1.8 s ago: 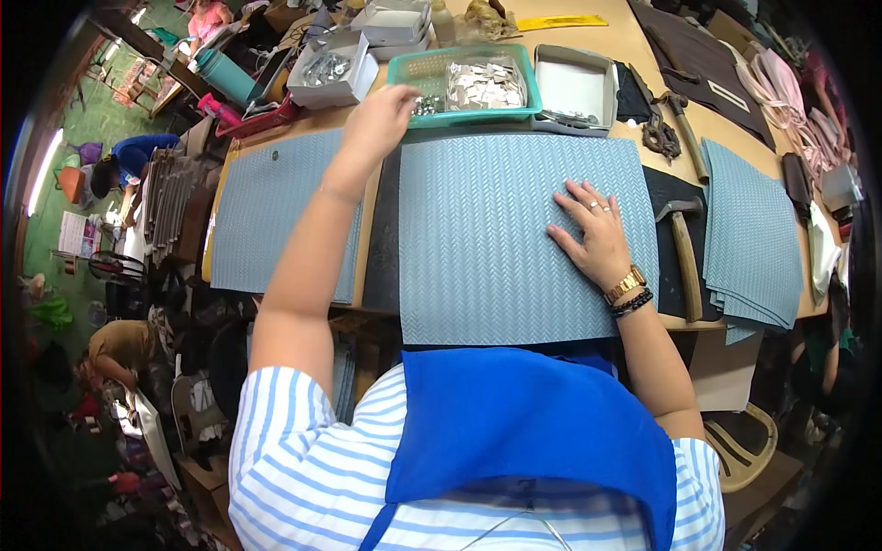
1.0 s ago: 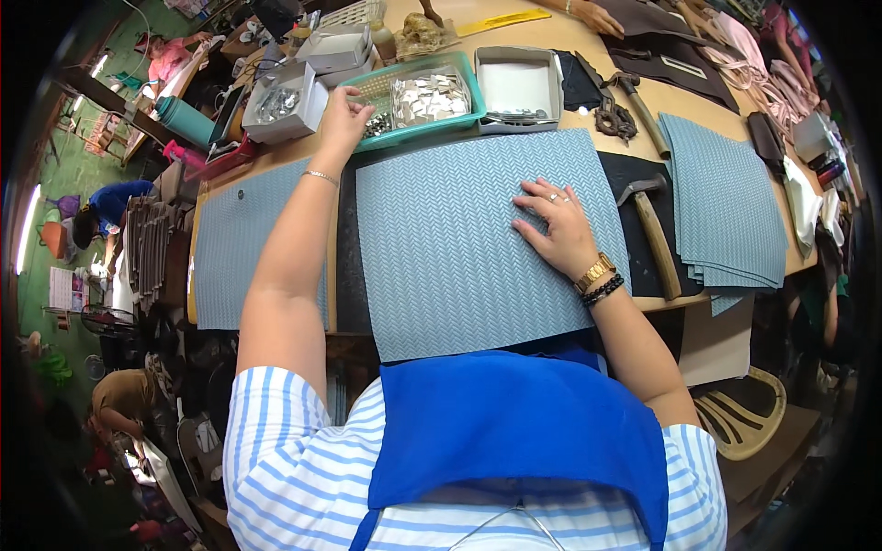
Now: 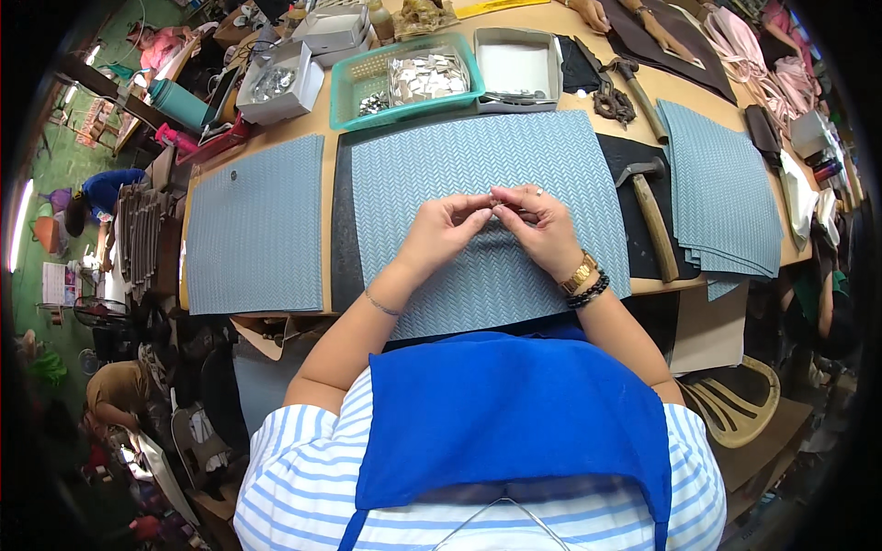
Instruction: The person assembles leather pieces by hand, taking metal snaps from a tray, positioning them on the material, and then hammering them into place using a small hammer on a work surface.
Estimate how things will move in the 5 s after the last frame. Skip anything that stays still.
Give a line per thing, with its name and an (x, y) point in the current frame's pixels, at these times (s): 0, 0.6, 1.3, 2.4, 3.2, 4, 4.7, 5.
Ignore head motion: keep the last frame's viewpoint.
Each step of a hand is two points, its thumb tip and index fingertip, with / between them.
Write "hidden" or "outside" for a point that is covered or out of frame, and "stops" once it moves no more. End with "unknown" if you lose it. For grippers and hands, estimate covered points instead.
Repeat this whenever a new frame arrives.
blue woven leather sheet: (485, 223) (485, 223) (482, 219) (489, 248) stops
metal snap: (493, 204) (487, 131) (473, 132) hidden (491, 211) stops
small white backing square: hidden hidden hidden hidden (494, 190) (493, 203) stops
left hand: (488, 211)/(492, 201) (469, 131)/(461, 114) (467, 121)/(465, 117) (499, 211)/(493, 208) (482, 198)/(478, 167) (483, 206)/(482, 180) stops
right hand: (496, 212)/(495, 196) (484, 135)/(488, 126) (477, 141)/(485, 130) (463, 71)/(463, 66) (503, 187)/(503, 176) (499, 202)/(506, 193) stops

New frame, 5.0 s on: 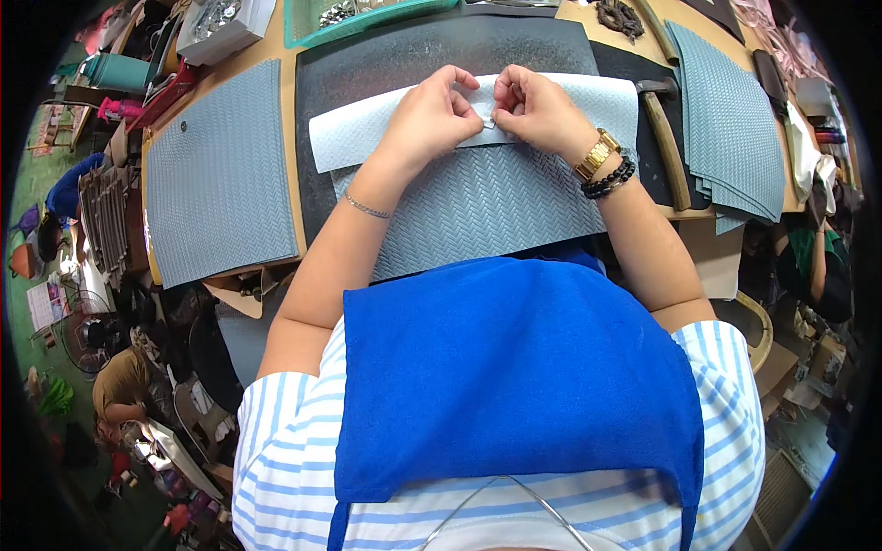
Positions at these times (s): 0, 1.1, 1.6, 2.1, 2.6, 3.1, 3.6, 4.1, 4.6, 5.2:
right hand: (493, 113)/(499, 100) (486, 117)/(494, 102) (486, 118)/(493, 102) (484, 118)/(491, 103) (485, 113)/(494, 101) (486, 113)/(493, 101) (484, 111)/(491, 102) (481, 118)/(482, 112) (485, 110)/(485, 105) (513, 84)/(517, 75)

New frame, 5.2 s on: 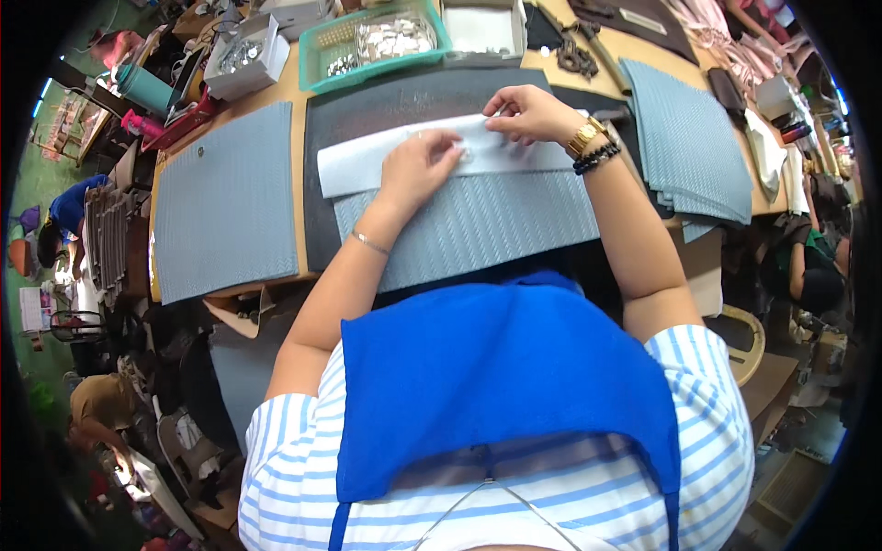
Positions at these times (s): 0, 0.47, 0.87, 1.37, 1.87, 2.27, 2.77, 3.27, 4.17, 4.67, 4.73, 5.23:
wooden-handled hammer: (615, 121) (615, 121) (615, 121) (615, 121) (615, 121) (615, 121) (615, 121) (635, 153) (490, 163) (479, 148) (486, 157) (615, 152)
metal snap: (464, 154) (464, 154) (464, 154) (464, 154) (464, 154) (464, 154) (464, 154) (464, 154) (464, 154) (464, 154) (463, 148) (452, 116)
small white backing square: (464, 154) (464, 155) (464, 155) (464, 156) (464, 156) (464, 156) (464, 156) (464, 156) (464, 156) (464, 156) (462, 150) (450, 114)
small metal washer: hidden hidden hidden (479, 56) (462, 147) (465, 154) (469, 155) hidden hidden (466, 155) (464, 150) (450, 115)
left hand: (457, 151)/(454, 143) (467, 157)/(465, 155) (467, 158)/(464, 154) (465, 167)/(456, 125) (461, 162)/(458, 138) (455, 159)/(457, 139) (466, 157)/(467, 148) (467, 159)/(465, 151) (463, 163)/(455, 157) (470, 176)/(447, 119) (470, 176)/(448, 121) (339, 124)/(332, 125)
right hand: (487, 124)/(491, 117) (499, 43)/(501, 41) (497, 44)/(495, 43) (487, 66)/(481, 59) (470, 153)/(467, 143) (473, 164)/(470, 149) (498, 157)/(498, 138) (632, 175)/(647, 162) (537, 201)/(533, 148) (537, 186)/(518, 133) (540, 194)/(522, 142) (623, 168)/(630, 140)

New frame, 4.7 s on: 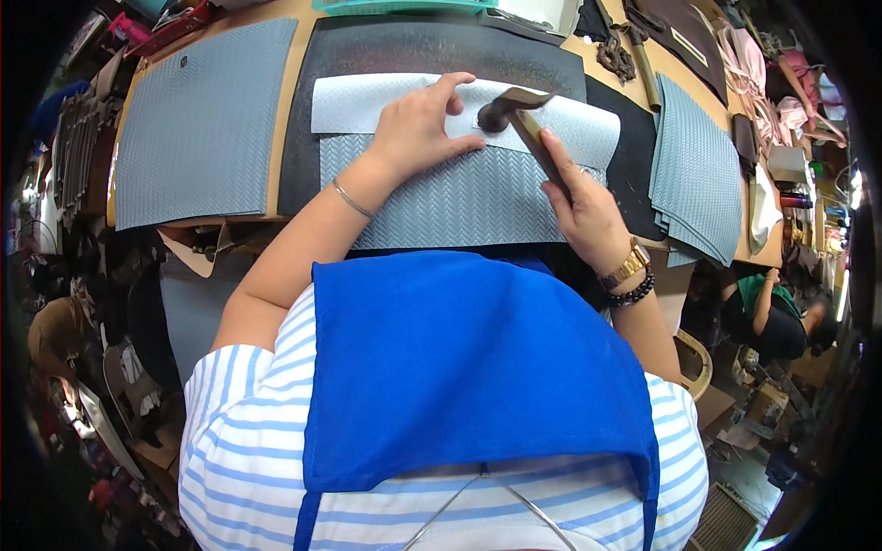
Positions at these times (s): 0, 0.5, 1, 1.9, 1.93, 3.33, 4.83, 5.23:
blue woven leather sheet: (464, 161) (458, 149) (445, 129) (195, 125) stops
blue woven leather sheet: (699, 167) (699, 167) (699, 167) (669, 124) (647, 118) (446, 131) (433, 137) (436, 153)
wooden-handled hammer: (537, 145) (643, 170) (652, 162) stops
metal snap: (477, 114) (469, 73) (460, 39) (186, 59) stops
small white backing square: (477, 114) (471, 72) hidden hidden hidden hidden hidden hidden
small metal washer: (479, 114) (471, 73) hidden hidden hidden hidden hidden hidden
left hand: (478, 144)/(470, 80) (345, 54)/(336, 54) (324, 98)/(324, 84) (197, 122)/(181, 112) (201, 114)/(197, 106) (434, 36)/(437, 29) (441, 29)/(434, 29) (443, 102)/(438, 94)
right hand: (550, 184)/(550, 127) (635, 180)/(650, 156) (582, 160)/(589, 139) (669, 152)/(662, 150) (655, 139)/(642, 138) (502, 121)/(506, 94) (446, 48)/(450, 40) (465, 102)/(472, 102)

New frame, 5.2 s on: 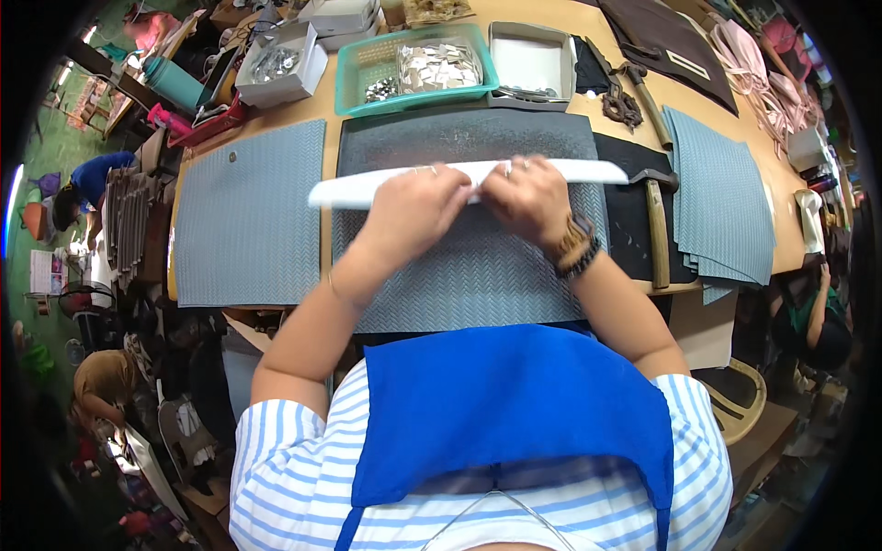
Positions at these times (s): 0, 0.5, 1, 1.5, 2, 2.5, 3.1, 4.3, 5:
small white backing square: hidden hidden hidden (464, 65) (460, 179) (465, 189) (461, 195) (478, 226) (478, 225)
left hand: (466, 196)/(461, 188) (477, 228)/(474, 224) (477, 229)/(473, 225) (478, 226)/(473, 223) (459, 200)/(462, 187) (454, 195)/(456, 191) (448, 190)/(456, 190) (472, 219)/(465, 216) (474, 228)/(463, 225)
right hand: (486, 192)/(492, 191) (480, 93)/(481, 83) (442, 91)/(466, 80) (464, 67)/(462, 64) (469, 191)/(465, 182) (472, 193)/(471, 177) (473, 199)/(469, 185) (486, 225)/(484, 216) (483, 225)/(483, 219)

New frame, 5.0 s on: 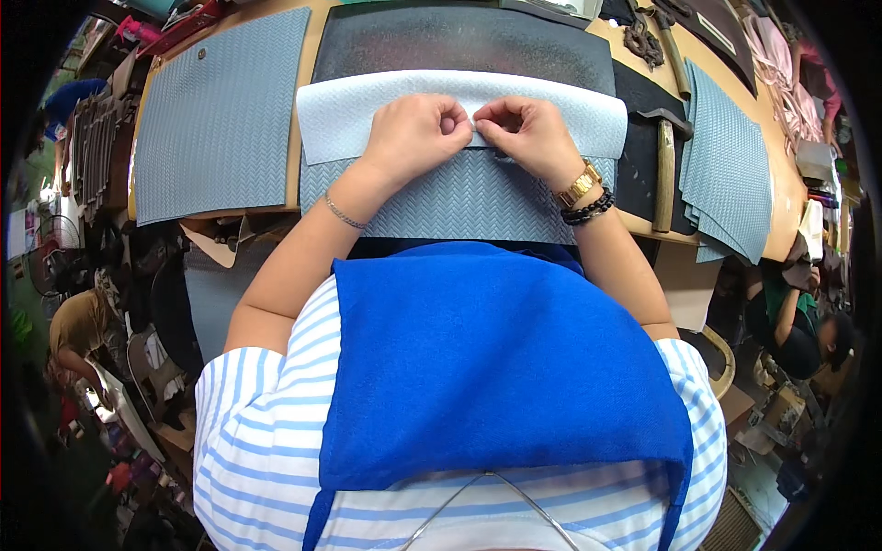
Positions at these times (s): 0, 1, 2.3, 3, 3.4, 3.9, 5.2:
blue woven leather sheet: (460, 156) (459, 155) (477, 155) (499, 150) (497, 145) stops
small white backing square: (473, 125) (468, 120) (573, 64) stops
thin metal strip tool: hidden hidden hidden hidden hidden outside (567, 47)
left hand: (469, 127)/(456, 123) (460, 123)/(447, 122) (462, 121)/(458, 115) (548, 8)/(545, 3) (534, 3)/outside outside (577, 49)/(566, 32)
right hand: (479, 125)/(479, 120) (473, 117)/(473, 117) (560, 116)/(558, 100) (548, 136)/(550, 124) (546, 135)/(548, 123) (547, 133)/(550, 123) (583, 130)/(590, 117)

